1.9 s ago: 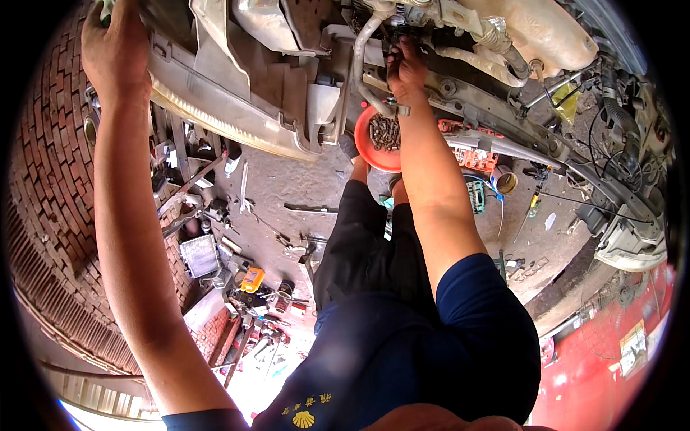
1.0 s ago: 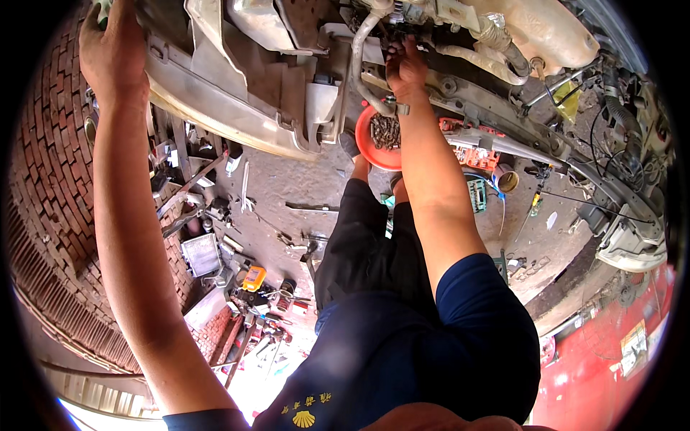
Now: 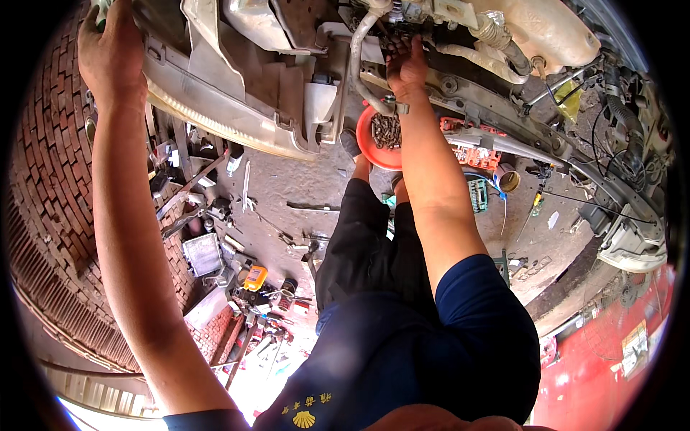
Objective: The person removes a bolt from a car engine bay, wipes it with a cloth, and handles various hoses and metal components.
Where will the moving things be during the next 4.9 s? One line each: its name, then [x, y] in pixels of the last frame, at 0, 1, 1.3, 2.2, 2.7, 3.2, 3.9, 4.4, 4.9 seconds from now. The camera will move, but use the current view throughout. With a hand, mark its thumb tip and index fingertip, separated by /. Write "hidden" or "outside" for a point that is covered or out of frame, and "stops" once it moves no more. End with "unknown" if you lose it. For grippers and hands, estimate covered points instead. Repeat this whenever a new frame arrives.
green cloth: [101, 12] [102, 11] [101, 10] [158, 167] [191, 214] [159, 226] [186, 250] [166, 239] [131, 203]
metal bolt: hidden hidden hidden [450, 184] [187, 208] [164, 219] [185, 250] [160, 240] [123, 199]
left hand: [120, 1]/outside outside/[109, 3] outside/[107, 2] [101, 34]/[103, 19] [179, 207]/[182, 182] [155, 230]/[155, 209] [183, 251]/[188, 244] [162, 239]/[168, 231] [127, 200]/[132, 192]
right hand: [415, 35]/[404, 37] [409, 37]/[409, 38] [403, 37]/[407, 37] [449, 209]/[447, 195] [190, 221]/[191, 207] [167, 224]/[164, 216] [187, 257]/[185, 249] [162, 243]/[159, 237] [125, 202]/[122, 195]

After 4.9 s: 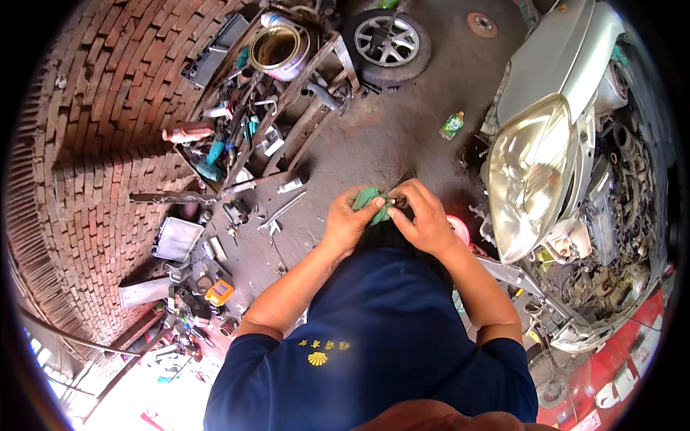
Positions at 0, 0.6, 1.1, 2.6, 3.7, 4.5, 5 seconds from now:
green cloth: [371, 204] [395, 182] [373, 158] [353, 165] [362, 155] [363, 104] [374, 118]
metal bolt: [392, 201] [421, 176] [392, 163] hidden hidden [391, 128] [401, 124]
left hand: [381, 201]/[381, 195] [403, 176]/[408, 172] [373, 152]/[381, 145] [365, 140]/[368, 166] [368, 138]/[370, 161] [346, 88]/[375, 109] [353, 97]/[384, 113]
right hand: [395, 207]/[399, 198] [422, 183]/[424, 169] [389, 171]/[398, 161] [359, 160]/[374, 164] [365, 154]/[377, 157] [403, 127]/[397, 156] [418, 122]/[405, 155]

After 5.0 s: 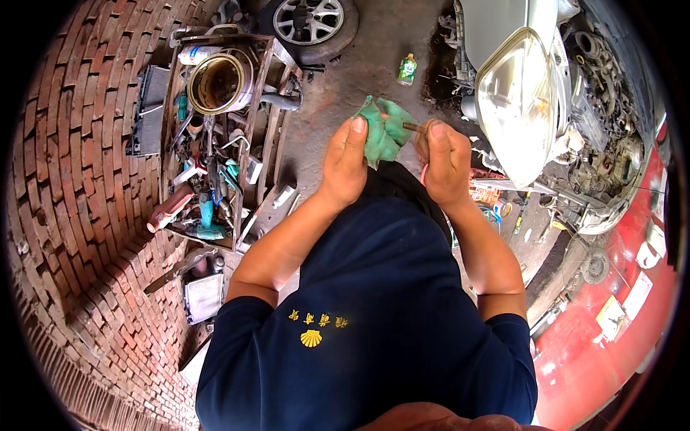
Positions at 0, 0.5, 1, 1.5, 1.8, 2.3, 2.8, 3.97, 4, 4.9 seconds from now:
green cloth: [384, 129] [393, 136] [392, 136] [381, 147] [369, 153] [361, 115] [355, 88] [337, 83] [335, 85] [363, 87]
metal bolt: [415, 127] [417, 130] [417, 128] [402, 145] hidden hidden hidden hidden hidden [448, 93]
left hand: [356, 118]/[388, 118] [365, 121]/[398, 122] [365, 122]/[399, 123] [389, 145]/[387, 136] [373, 153]/[372, 148] [363, 111]/[362, 112] [350, 82]/[349, 80] [330, 79]/[332, 72] [327, 79]/[328, 72] [361, 80]/[357, 78]
right hand: [435, 123]/[428, 155] [438, 126]/[435, 156] [438, 125]/[432, 153] [402, 153]/[408, 141] [380, 157]/[385, 160] [389, 107]/[388, 108] [445, 99]/[447, 99] [445, 95]/[445, 100] [445, 95]/[445, 100] [448, 86]/[445, 88]

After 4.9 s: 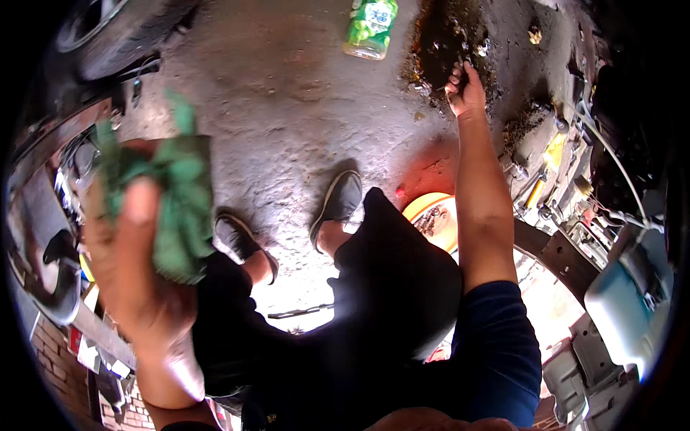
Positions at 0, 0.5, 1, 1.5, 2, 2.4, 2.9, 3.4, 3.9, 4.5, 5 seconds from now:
green cloth: [167, 194] [204, 338] outside outside hidden hidden hidden [592, 425] hidden hidden hidden
metal bolt: [463, 75] outside [462, 370] [534, 358] [568, 347] [582, 341] [602, 371] [597, 404] hidden hidden hidden
left hand: [128, 186]/[142, 141] [205, 343]/[211, 328] outside outside unknown
right hand: [465, 62]/[458, 65] [462, 2]/[420, 51] [464, 377]/[471, 360] [513, 361]/[510, 354] [545, 360]/[541, 355] [576, 348]/[575, 347] [599, 371]/[597, 377] [595, 403]/[589, 413] unknown

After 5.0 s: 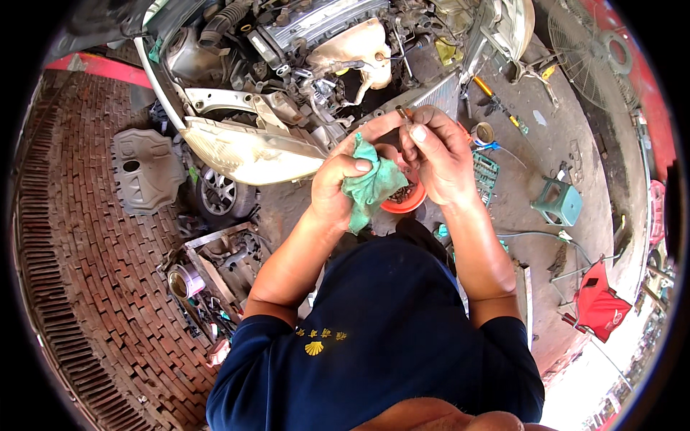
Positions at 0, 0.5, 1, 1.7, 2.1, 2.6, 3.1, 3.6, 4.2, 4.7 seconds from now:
green cloth: [371, 181] [375, 178] [385, 203] [383, 163] [381, 214] [341, 215] [356, 209] [347, 220] [333, 213] [336, 208]
metal bolt: [405, 117] [406, 110] [415, 151] [441, 158] [386, 188] [356, 201] [364, 194] [351, 200] [348, 197] [353, 192]
left hand: [361, 164]/[399, 118] [361, 165]/[395, 115] [382, 186]/[409, 152] [381, 155]/[380, 146] [381, 211]/[384, 201] [352, 214]/[353, 205] [369, 206]/[362, 195] [353, 204]/[355, 201] [350, 203]/[349, 203] [355, 198]/[352, 198]
right hand: [418, 125]/[407, 131] [406, 121]/[422, 113] [426, 154]/[415, 162] [447, 166]/[442, 166] [391, 197]/[390, 198] [364, 207]/[364, 206] [369, 202]/[369, 198] [358, 209]/[365, 200] [354, 208]/[361, 198] [358, 203]/[367, 193]

